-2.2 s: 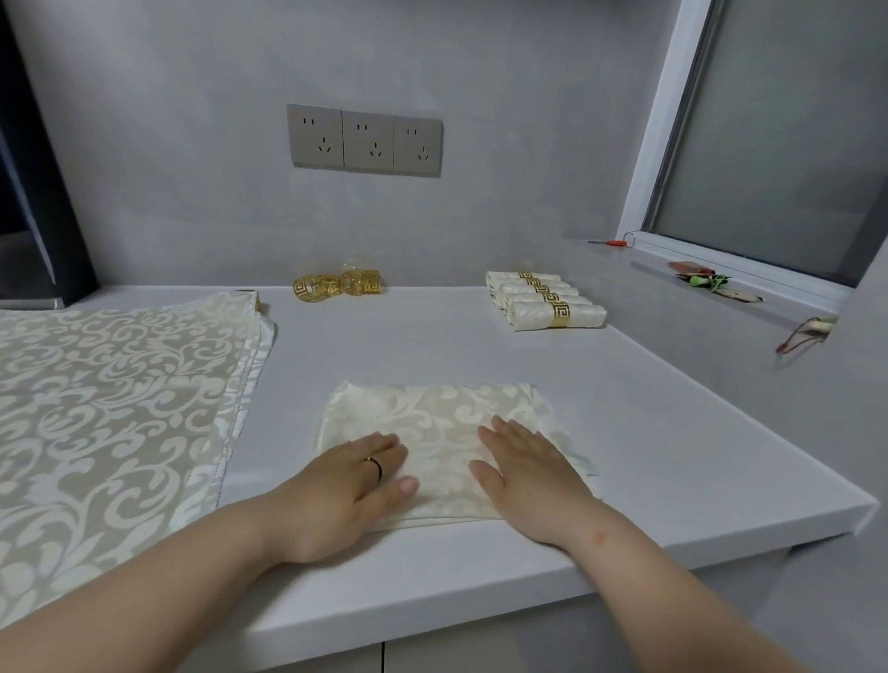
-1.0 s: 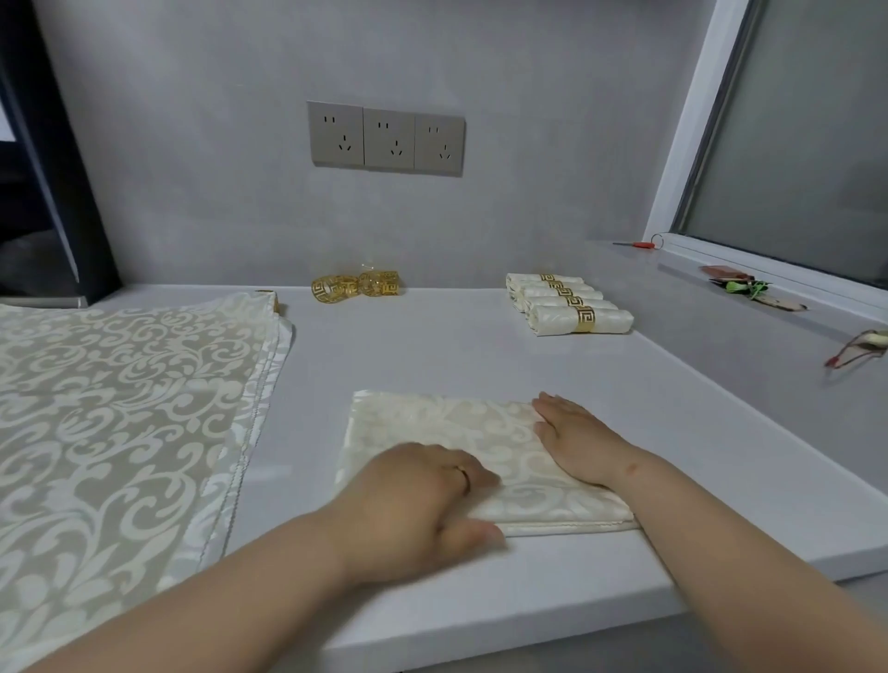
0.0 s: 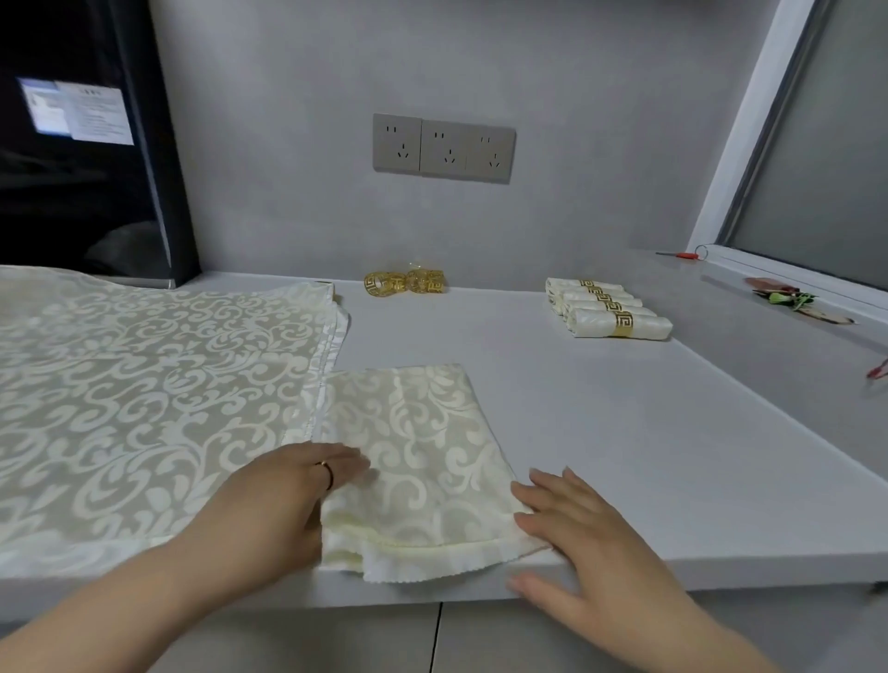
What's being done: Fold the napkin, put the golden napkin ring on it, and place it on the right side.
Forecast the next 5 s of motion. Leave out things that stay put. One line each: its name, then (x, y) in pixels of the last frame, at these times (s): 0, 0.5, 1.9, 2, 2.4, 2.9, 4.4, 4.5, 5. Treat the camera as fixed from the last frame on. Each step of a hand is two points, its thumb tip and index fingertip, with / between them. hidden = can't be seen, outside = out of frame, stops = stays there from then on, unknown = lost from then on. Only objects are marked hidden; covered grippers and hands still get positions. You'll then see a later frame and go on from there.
cream patterned napkin: (416, 469) (406, 479) (402, 468) (402, 469) (408, 462) (406, 447) (412, 444) (412, 443) (418, 434)
left hand: (309, 506)/(387, 467) (315, 580)/(366, 522) (348, 559)/(359, 531) (344, 580)/(355, 537) (331, 521)/(361, 494) (352, 452)/(353, 432) (350, 410)/(345, 378) (344, 405)/(340, 369) (354, 456)/(387, 386)
right hand: (498, 547)/(505, 543) (504, 573)/(490, 534) (483, 507)/(470, 525) (477, 543)/(462, 519) (482, 527)/(473, 493) (483, 437)/(482, 445) (478, 421)/(497, 409) (477, 421)/(497, 401) (480, 443)/(460, 421)

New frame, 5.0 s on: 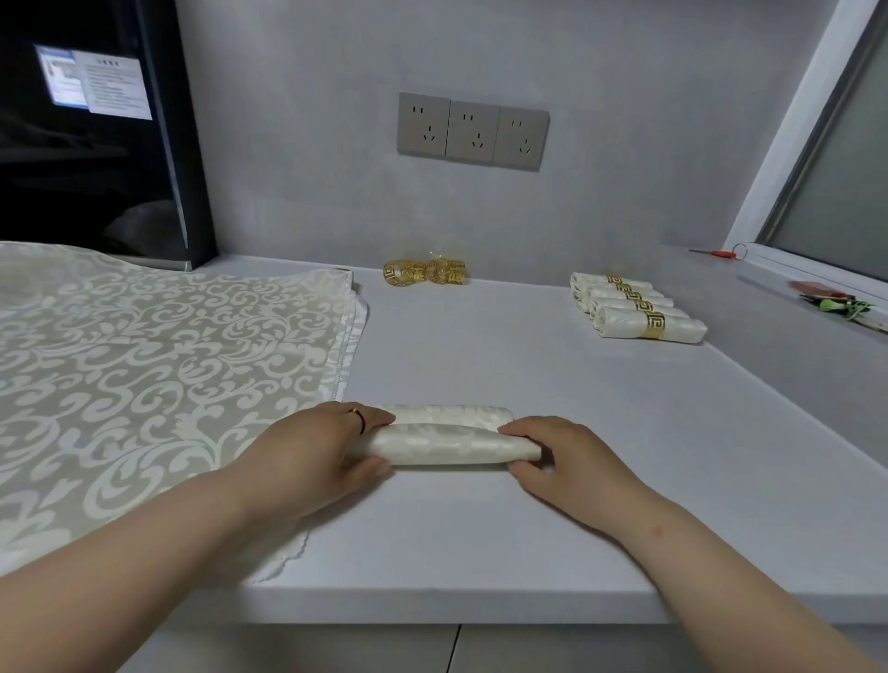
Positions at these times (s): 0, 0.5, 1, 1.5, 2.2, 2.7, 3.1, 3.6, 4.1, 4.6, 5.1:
cream patterned napkin: (444, 441) (432, 458) (443, 450) (438, 448) (373, 431) (439, 370) (423, 350) (421, 350) (424, 349) (436, 365) (440, 376)
golden napkin ring: (457, 272) (457, 272) (457, 272) (457, 272) (457, 272) (457, 272) (457, 272) (452, 270) (474, 310) (496, 363) (494, 367)
left hand: (379, 467)/(412, 387) (387, 438)/(387, 390) (439, 463)/(461, 398) (444, 459)/(458, 408) (506, 444)/(488, 420) (455, 363)/(446, 358) (444, 343)/(438, 326) (442, 344)/(433, 339) (435, 343)/(426, 342) (446, 357)/(437, 346) (451, 379)/(450, 366)
right hand: (508, 452)/(486, 427) (490, 428)/(513, 452) (484, 451)/(501, 445) (487, 447)/(472, 426) (481, 439)/(485, 435) (521, 331)/(515, 328) (472, 272)/(472, 273) (449, 273)/(455, 273) (477, 311)/(479, 316) (486, 360)/(487, 353) (477, 378)/(488, 350)

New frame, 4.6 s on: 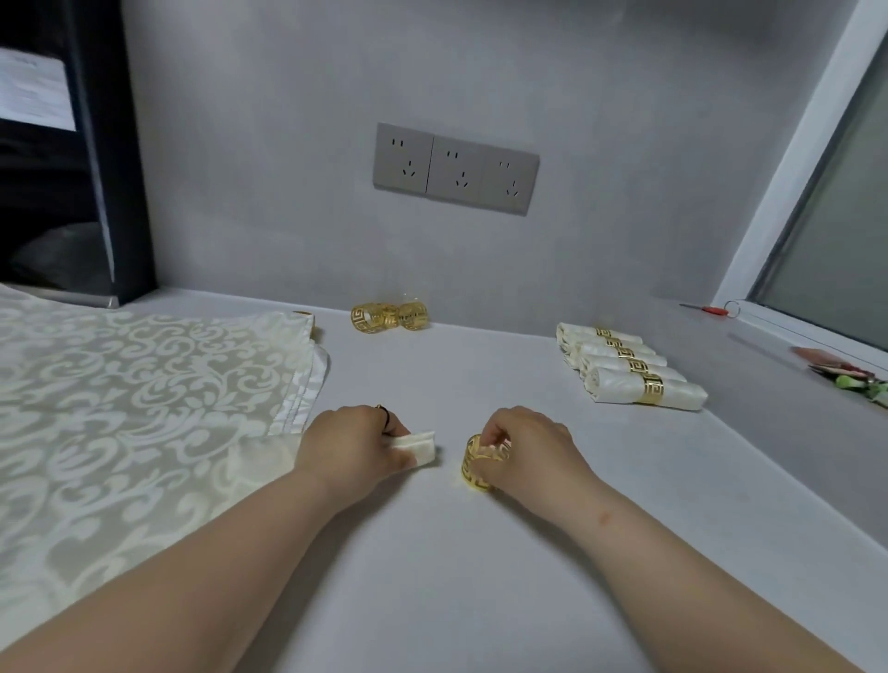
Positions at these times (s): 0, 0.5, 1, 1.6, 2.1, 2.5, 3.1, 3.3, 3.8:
cream patterned napkin: (407, 447) (410, 470) (401, 433) (403, 461) (299, 480) (435, 457) (430, 475) (423, 480) (412, 488)
golden napkin ring: (483, 462) (480, 460) (457, 437) (444, 454) (433, 469) (407, 459) (421, 477) (430, 482) (439, 487)
left hand: (419, 438)/(408, 421) (425, 472)/(423, 458) (422, 436)/(417, 422) (446, 497)/(423, 402) (456, 490)/(450, 424) (421, 465)/(423, 424) (444, 506)/(434, 411) (375, 528)/(385, 434) (360, 527)/(377, 460)
right hand: (468, 446)/(470, 437) (457, 466)/(471, 426) (430, 457)/(441, 430) (420, 475)/(441, 431) (447, 443)/(448, 464) (492, 437)/(495, 449) (453, 486)/(450, 445) (458, 500)/(451, 446) (422, 498)/(415, 442)

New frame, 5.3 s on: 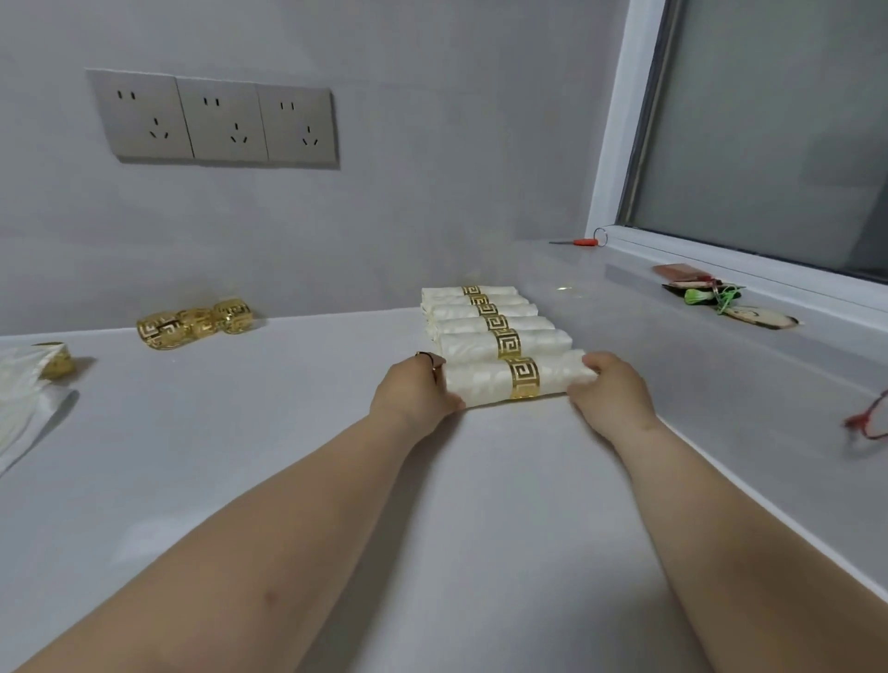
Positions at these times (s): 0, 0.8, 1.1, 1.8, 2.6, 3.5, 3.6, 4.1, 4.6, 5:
cream patterned napkin: (21, 395) (21, 395) (21, 395) (21, 395) hidden outside outside outside (37, 652) (36, 647)
left hand: (459, 394)/(442, 359) (474, 388)/(439, 343) (382, 401)/(371, 376) unknown
right hand: (577, 382)/(580, 357) (590, 374)/(583, 351) (530, 388)/(517, 366) (155, 593)/(242, 491) (145, 587)/(203, 492) (19, 634)/outside (42, 656)/outside outside (449, 523)/(454, 570) (445, 536)/(466, 477)

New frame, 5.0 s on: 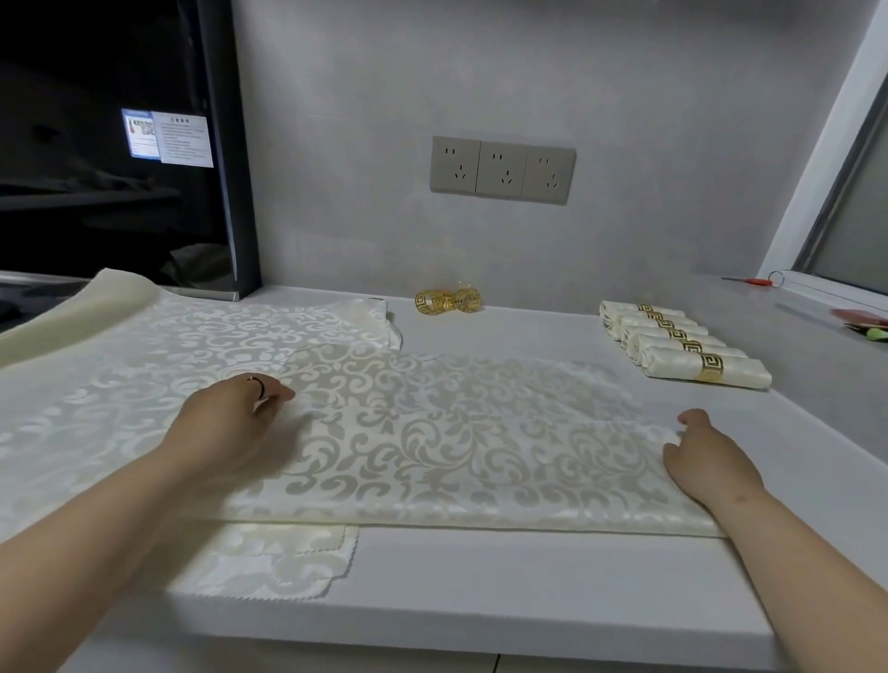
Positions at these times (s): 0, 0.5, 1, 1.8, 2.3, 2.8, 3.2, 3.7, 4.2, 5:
cream patterned napkin: (465, 437) (460, 437) (460, 437) (440, 439) (437, 436) (424, 419) (431, 416) (450, 426) (446, 469) (459, 477)
left hand: (273, 391)/(287, 387) (368, 535)/(397, 441) (343, 499)/(337, 419) (313, 487)/(336, 416) (419, 454)/(396, 408) (379, 456)/(401, 410) (378, 460)/(402, 409) (397, 461)/(391, 435) (350, 490)/(336, 408) (366, 543)/(378, 489)
right hand: (673, 443)/(680, 418) (473, 471)/(479, 417) (552, 512)/(564, 445) (434, 412)/(437, 408) (429, 411)/(434, 415) (492, 349)/(482, 337) (491, 340)/(482, 339) (501, 343)/(494, 349) (488, 440)/(487, 454) (559, 510)/(532, 492)

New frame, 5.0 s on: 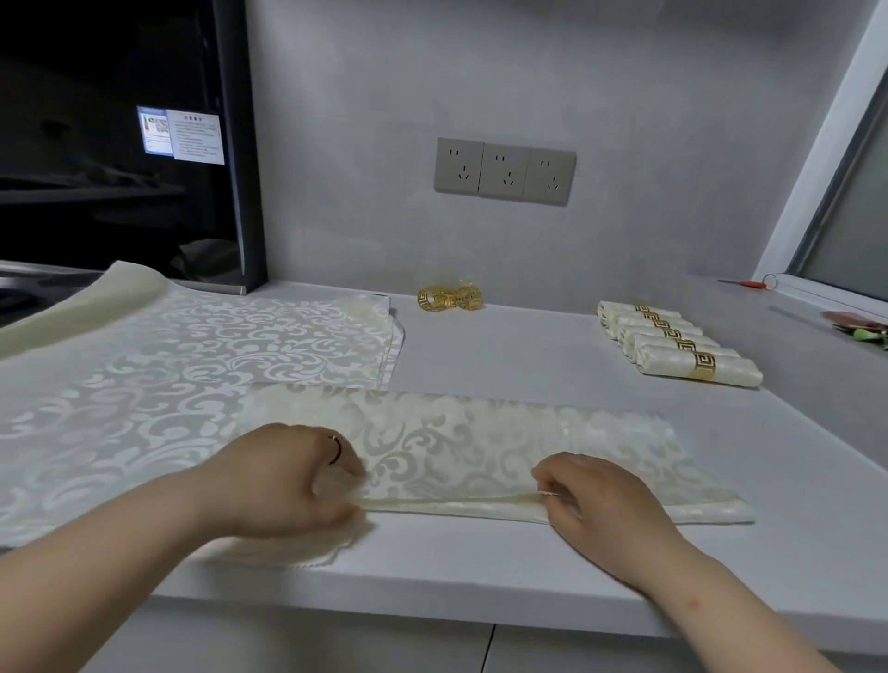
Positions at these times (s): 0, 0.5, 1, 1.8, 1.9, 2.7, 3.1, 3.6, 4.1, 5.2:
cream patterned napkin: (458, 454) (467, 449) (440, 451) (440, 451) (440, 451) (417, 449) (400, 439) (403, 464) (555, 465) (547, 490)
left hand: (371, 514)/(381, 469) (446, 434)/(435, 394) (435, 432)/(434, 395) (305, 409)/(302, 376) (306, 409)/(301, 374) (299, 383)/(293, 379) (243, 433)/(254, 437) (379, 291)/(364, 314) (569, 337)/(577, 369) (509, 380)/(518, 392)
right hand: (551, 491)/(527, 477) (533, 514)/(541, 522) (439, 408)/(452, 387) (533, 425)/(543, 363) (462, 429)/(468, 370) (399, 470)/(407, 411) (398, 471)/(406, 411) (378, 396)/(378, 384) (567, 362)/(578, 365) (629, 468)/(624, 470)

